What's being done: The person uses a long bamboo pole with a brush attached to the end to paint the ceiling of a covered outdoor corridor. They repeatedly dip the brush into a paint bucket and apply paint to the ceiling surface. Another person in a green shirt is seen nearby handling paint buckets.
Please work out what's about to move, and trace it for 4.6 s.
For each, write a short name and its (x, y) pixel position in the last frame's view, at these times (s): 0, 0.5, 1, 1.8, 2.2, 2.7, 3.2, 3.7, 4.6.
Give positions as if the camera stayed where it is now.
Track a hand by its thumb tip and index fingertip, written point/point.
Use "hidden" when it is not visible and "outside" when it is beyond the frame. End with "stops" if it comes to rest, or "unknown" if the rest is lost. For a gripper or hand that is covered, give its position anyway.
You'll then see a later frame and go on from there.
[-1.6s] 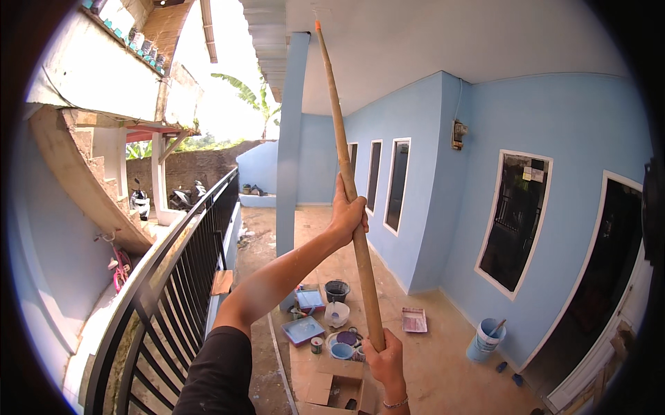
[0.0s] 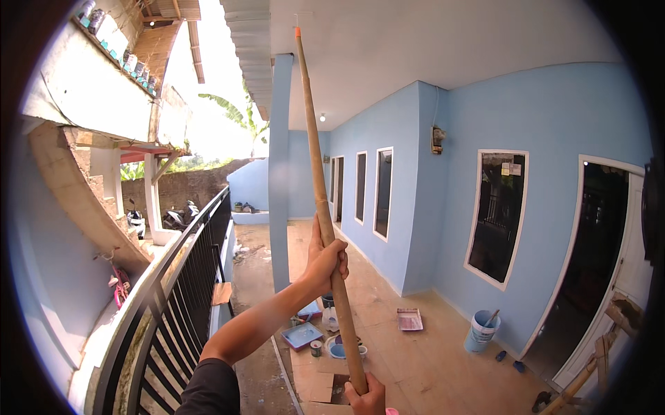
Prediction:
long bamboo pole with paint roller: (323, 213) (339, 245) (394, 291) (441, 401) (447, 383) (443, 369) (466, 378) (514, 359) (515, 356)
left hand: (344, 244)/(317, 216) (390, 372)/(340, 322) (426, 396)/(415, 380) outside outside outside outside outside outside
right hand: (348, 382)/(354, 373) outside outside outside outside outside outside (504, 399)/(497, 398) outside/(480, 410)

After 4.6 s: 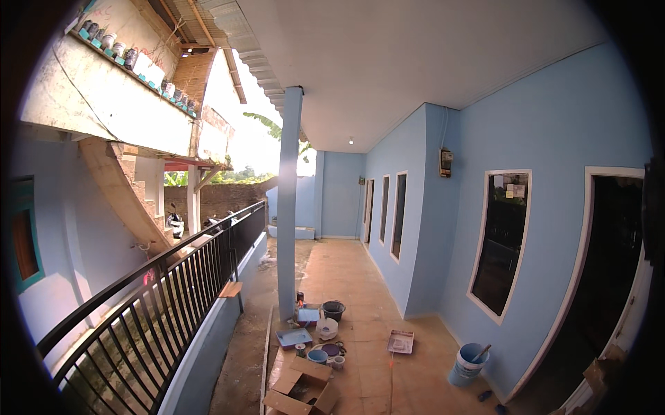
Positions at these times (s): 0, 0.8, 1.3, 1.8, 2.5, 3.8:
long bamboo pole with paint roller: (392, 395) (427, 374) (230, 325) (92, 298) (39, 279) (74, 241)

